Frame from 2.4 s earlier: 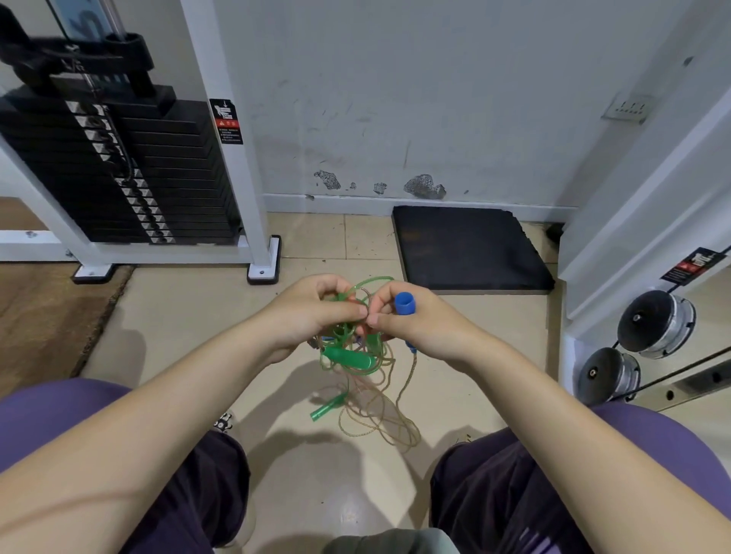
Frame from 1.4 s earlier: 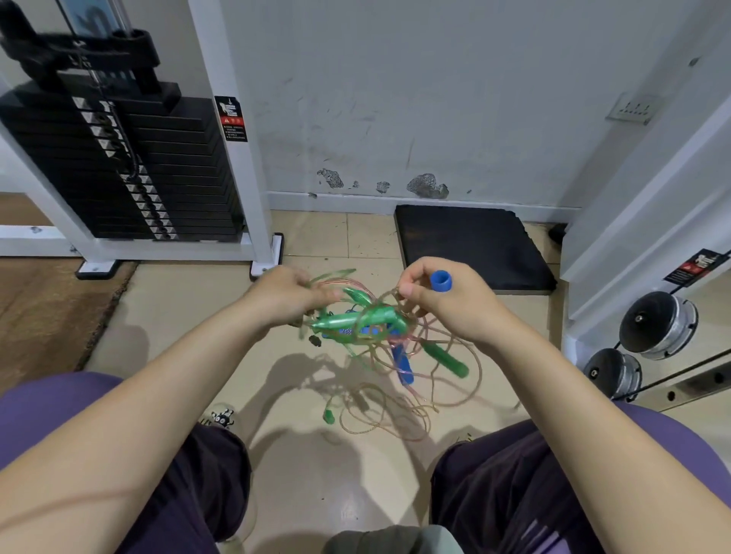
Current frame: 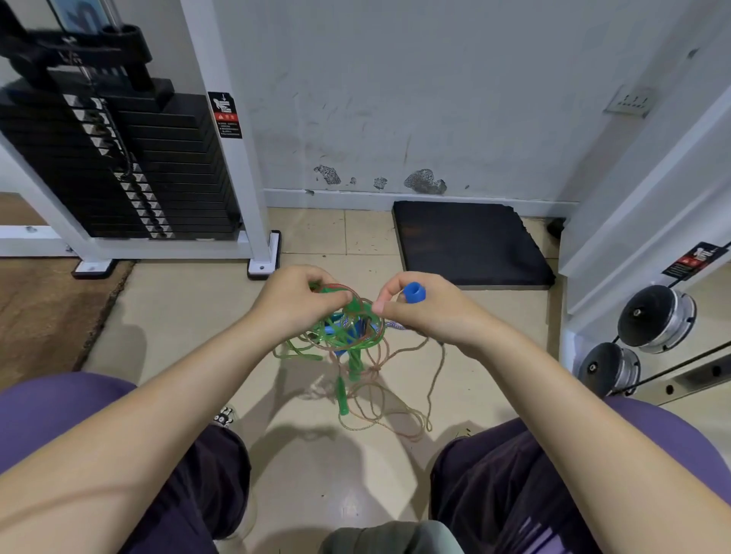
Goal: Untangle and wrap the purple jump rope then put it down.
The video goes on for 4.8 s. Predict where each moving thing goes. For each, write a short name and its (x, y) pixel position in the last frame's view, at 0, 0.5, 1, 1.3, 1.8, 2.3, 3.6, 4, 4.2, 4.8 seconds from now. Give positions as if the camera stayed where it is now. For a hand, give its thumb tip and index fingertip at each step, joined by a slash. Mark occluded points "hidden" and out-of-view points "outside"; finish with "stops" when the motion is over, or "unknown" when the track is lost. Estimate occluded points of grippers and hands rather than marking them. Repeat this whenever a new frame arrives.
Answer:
tan jump rope with blue handles: (400, 337) (419, 324) (423, 328) (422, 329) (418, 332) (418, 327) (417, 323) (417, 330) (417, 330) (423, 325)
tangled green and pink jump ropes: (346, 337) (362, 348) (348, 333) (376, 352) (351, 321) (361, 333) (362, 326) (347, 328) (356, 339) (361, 336)
left hand: (351, 292)/(345, 297) (355, 318)/(341, 320) (364, 331)/(373, 256) (376, 322)/(355, 309) (344, 301)/(332, 295) (339, 328)/(358, 289) (359, 321)/(343, 307) (359, 303)/(336, 289) (363, 316)/(360, 284) (371, 311)/(355, 317)
right hand: (374, 308)/(381, 308) (403, 284)/(400, 290) (392, 298)/(387, 301) (393, 289)/(389, 295) (389, 305)/(391, 307) (391, 306)/(398, 308) (390, 276)/(394, 286) (385, 291)/(394, 299) (390, 288)/(393, 294) (408, 265)/(399, 266)

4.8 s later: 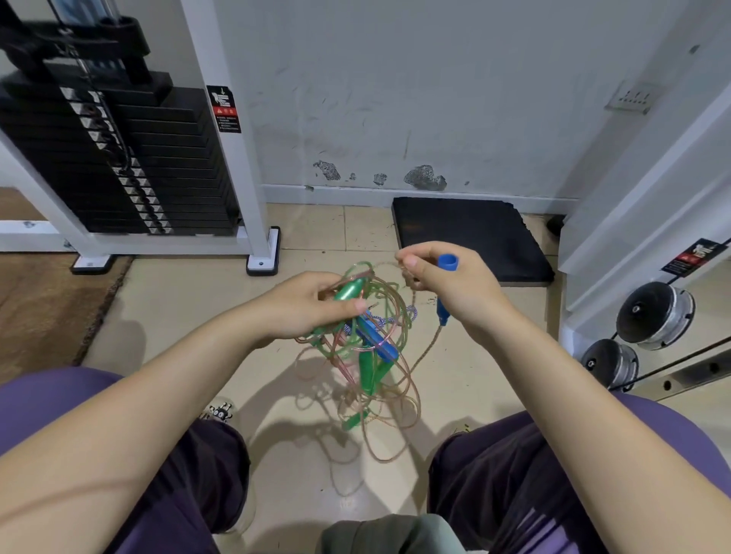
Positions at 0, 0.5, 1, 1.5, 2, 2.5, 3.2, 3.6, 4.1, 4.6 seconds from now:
tan jump rope with blue handles: (423, 320) (409, 323) (417, 318) (424, 305) (424, 324) (419, 317) (419, 312) (403, 320) (407, 324) (402, 330)
tangled green and pink jump ropes: (360, 331) (353, 327) (357, 306) (346, 293) (354, 305) (350, 314) (340, 306) (344, 305) (354, 341) (352, 335)
left hand: (370, 306)/(354, 312) (353, 277)/(359, 288) (355, 306)/(362, 276) (338, 272)/(329, 254) (359, 284)/(352, 258) (339, 273)/(335, 254) (345, 268)/(343, 261) (341, 254)/(348, 254) (363, 333)/(358, 293) (359, 291)/(349, 289)
right hand: (407, 261)/(398, 261) (367, 298)/(377, 295) (379, 294)/(393, 295) (393, 277)/(410, 279) (375, 297)/(388, 295) (386, 293)/(410, 300) (388, 281)/(389, 280) (360, 313)/(382, 290) (369, 302)/(378, 297) (356, 312)/(370, 313)

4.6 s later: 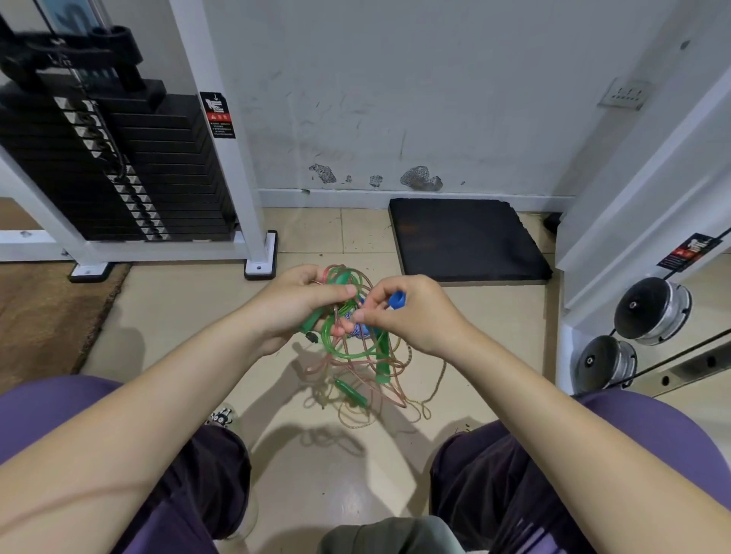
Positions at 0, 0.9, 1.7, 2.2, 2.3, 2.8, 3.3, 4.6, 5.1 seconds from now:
tan jump rope with blue handles: (397, 331) (387, 325) (379, 311) (385, 304) (387, 302) (395, 300) (414, 336) (417, 326) (440, 325)
tangled green and pink jump ropes: (348, 337) (335, 349) (330, 347) (333, 329) (333, 327) (337, 317) (328, 319) (341, 315) (332, 327)
left hand: (354, 293)/(344, 292) (359, 298)/(341, 302) (356, 277)/(343, 304) (335, 277)/(331, 282) (337, 279)/(330, 286) (349, 281)/(341, 280) (326, 271)/(321, 271) (359, 301)/(357, 281) (288, 288)/(267, 281)
right hand: (351, 315)/(365, 315) (362, 299)/(376, 302) (365, 288)/(379, 288) (375, 278)/(388, 284) (376, 274)/(388, 278) (387, 270)/(403, 279) (389, 276)/(396, 283) (364, 294)/(375, 298) (408, 253)/(424, 268)

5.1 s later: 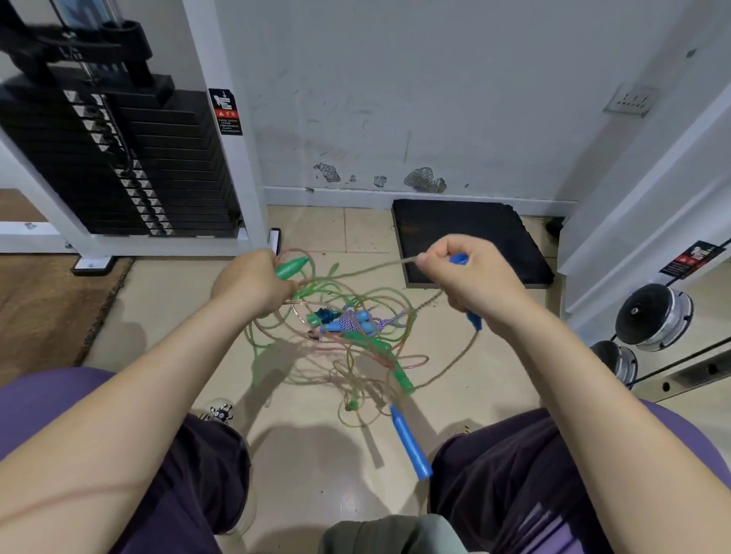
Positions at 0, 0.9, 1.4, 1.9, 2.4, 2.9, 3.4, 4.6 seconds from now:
tan jump rope with blue handles: (445, 326) (368, 326) (399, 308) (360, 337) (364, 325) (374, 296) (371, 364) (338, 315)
tangled green and pink jump ropes: (337, 326) (355, 427) stops
left hand: (294, 286)/(273, 278) (383, 339)/(363, 347) (350, 285)/(337, 311) (364, 293)/(373, 286) (373, 323)/(388, 293) (351, 305)/(344, 327) (362, 327)/(377, 326) (356, 245)/(365, 275)
right hand: (415, 254)/(431, 269) (384, 246)/(384, 260) (413, 259)/(421, 277) (347, 328)/(340, 299) (366, 294)/(368, 304) (449, 238)/(462, 221) (372, 309)/(373, 304) (372, 288)/(375, 295)

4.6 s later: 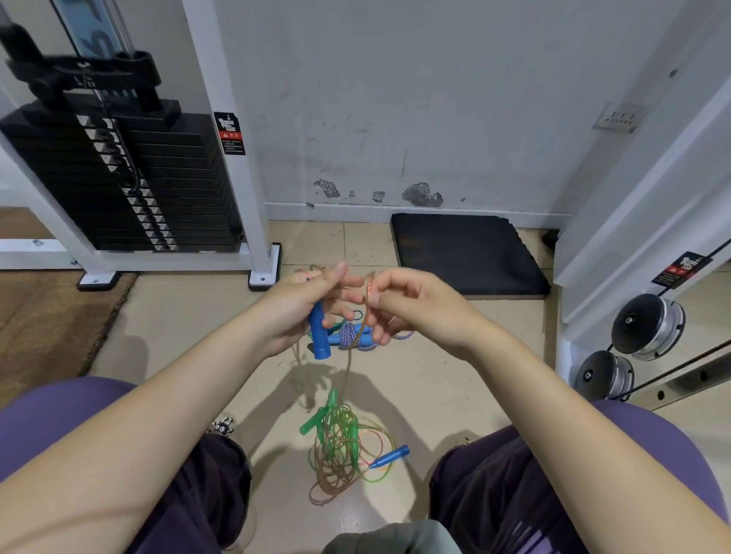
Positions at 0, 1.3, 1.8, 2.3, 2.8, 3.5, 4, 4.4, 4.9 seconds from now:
tan jump rope with blue handles: (337, 326) (340, 319) (346, 320) (334, 316) (354, 323) (343, 327) (330, 330) (354, 337) (329, 356)
left hand: (353, 259)/(362, 287) (371, 304)/(365, 312) (370, 344)/(368, 327) (361, 279)/(367, 285) (375, 341)/(365, 347) (370, 353)/(371, 332) (363, 276)/(375, 292) (371, 353)/(372, 347) (378, 327)/(372, 339)
right hand: (369, 300)/(372, 306) (392, 282)/(379, 268) (383, 269)/(380, 278) (372, 342)/(370, 337) (381, 280)/(378, 280) (384, 272)/(377, 277) (360, 351)/(357, 338) (387, 275)/(377, 285) (380, 294)/(383, 296)

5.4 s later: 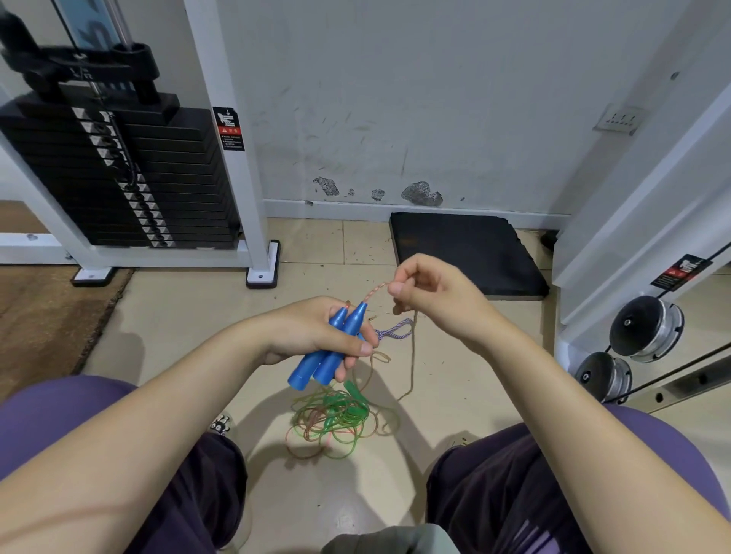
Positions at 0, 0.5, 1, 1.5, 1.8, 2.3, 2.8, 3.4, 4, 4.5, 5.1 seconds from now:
tan jump rope with blue handles: (337, 346) (338, 355) (368, 321) (362, 276) (335, 250) (374, 340) (370, 307) (379, 308) (370, 263) (345, 253) (377, 331)
left hand: (370, 354)/(372, 345) (380, 364)/(375, 364) (372, 342)/(365, 346) (363, 282)/(355, 299) (333, 252)/(332, 271) (381, 361)/(355, 364) (369, 295)/(353, 307) (365, 293)/(364, 317) (357, 261)/(361, 288) (338, 254)/(322, 274) (379, 328)/(363, 344)
right hand: (388, 289)/(396, 286) (364, 314)/(371, 321) (396, 287)/(403, 295) (404, 273)/(409, 277) (406, 292)/(412, 290) (369, 314)/(374, 302) (377, 311)/(365, 287) (378, 318)/(368, 296) (363, 307)/(354, 275) (365, 292)/(364, 314) (369, 295)/(385, 312)

